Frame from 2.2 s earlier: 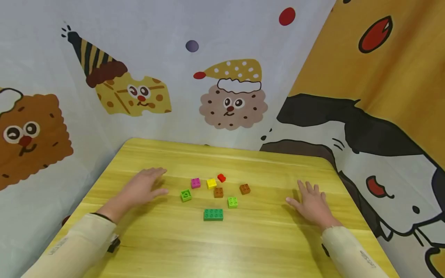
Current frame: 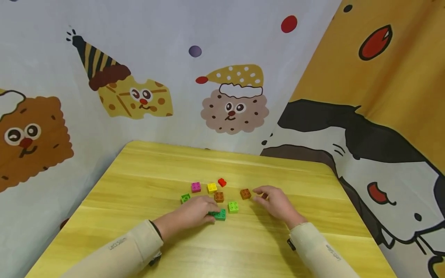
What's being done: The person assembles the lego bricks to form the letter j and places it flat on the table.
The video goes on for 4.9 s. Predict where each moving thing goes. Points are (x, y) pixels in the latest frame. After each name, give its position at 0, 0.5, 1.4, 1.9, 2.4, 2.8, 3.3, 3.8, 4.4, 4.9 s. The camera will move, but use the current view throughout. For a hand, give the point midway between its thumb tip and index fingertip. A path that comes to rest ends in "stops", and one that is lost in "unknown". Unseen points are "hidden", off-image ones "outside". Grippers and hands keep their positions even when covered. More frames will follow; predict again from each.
long dark green lego brick: (217, 215) (219, 212) (222, 209) stops
right hand: (255, 196) (247, 198) (241, 206) (238, 204) (235, 207) (234, 203) (232, 205) (231, 204) (228, 206) (228, 203)

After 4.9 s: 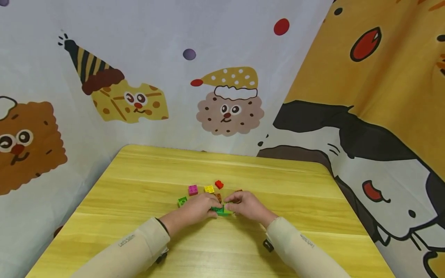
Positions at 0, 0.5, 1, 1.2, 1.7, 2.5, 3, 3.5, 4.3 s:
brown square lego brick: (218, 198) (218, 198) (218, 198) (218, 198) (218, 198) (217, 196) (212, 199) (213, 202) (214, 205)
left hand: (222, 214) (222, 213) (226, 211) (225, 211) (224, 211) (218, 200) (212, 204) (216, 205) (219, 208)

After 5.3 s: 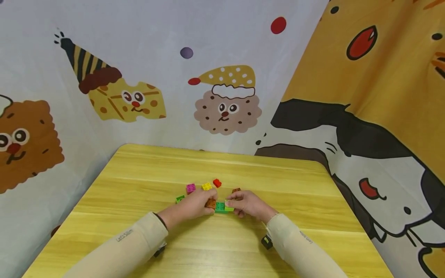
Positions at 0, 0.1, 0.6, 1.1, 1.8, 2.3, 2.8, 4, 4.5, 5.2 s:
brown square lego brick: (236, 191) (236, 191) (236, 191) (236, 191) (237, 193) (237, 194) (237, 194) (235, 194) (230, 200) (228, 202)
right hand: (226, 203) (226, 203) (229, 199) (244, 194) (240, 197) (239, 198) (239, 198) (236, 196) (231, 202) (228, 201)

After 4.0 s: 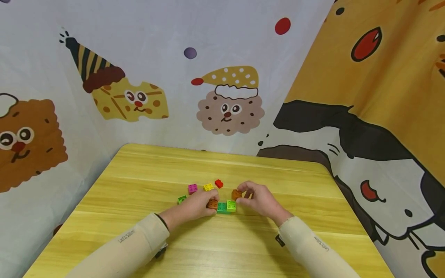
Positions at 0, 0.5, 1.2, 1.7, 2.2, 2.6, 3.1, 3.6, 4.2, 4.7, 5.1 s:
brown square lego brick: (237, 195) (232, 201) stops
left hand: (218, 210) (218, 209) (218, 210) (218, 209) (218, 209) (218, 210) (218, 209) (218, 209) (219, 207) (214, 200) (209, 189)
right hand: (238, 197) (233, 203) stops

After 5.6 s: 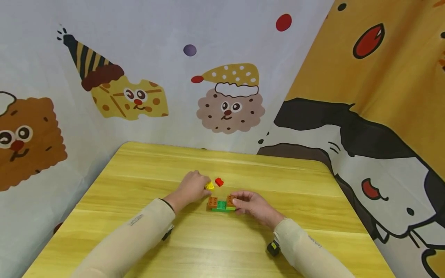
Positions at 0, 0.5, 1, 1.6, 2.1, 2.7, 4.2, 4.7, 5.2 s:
yellow square lego brick: (209, 186) (209, 187) (208, 188) (208, 188) (207, 187) (209, 187) (223, 191) (224, 190) (230, 194)
left hand: (210, 191) (211, 190) (211, 191) (210, 192) (210, 191) (212, 189) (227, 193) (229, 192) (233, 195)

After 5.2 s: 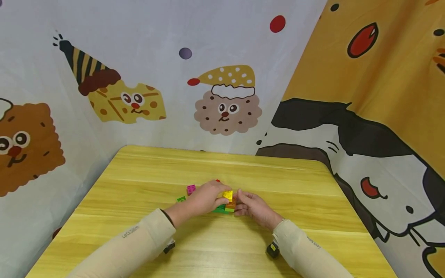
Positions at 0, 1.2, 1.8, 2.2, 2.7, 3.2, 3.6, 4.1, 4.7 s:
left hand: (232, 197) (234, 202) (232, 201) (232, 201) (232, 201) (211, 186) (195, 188) (194, 192) (195, 192)

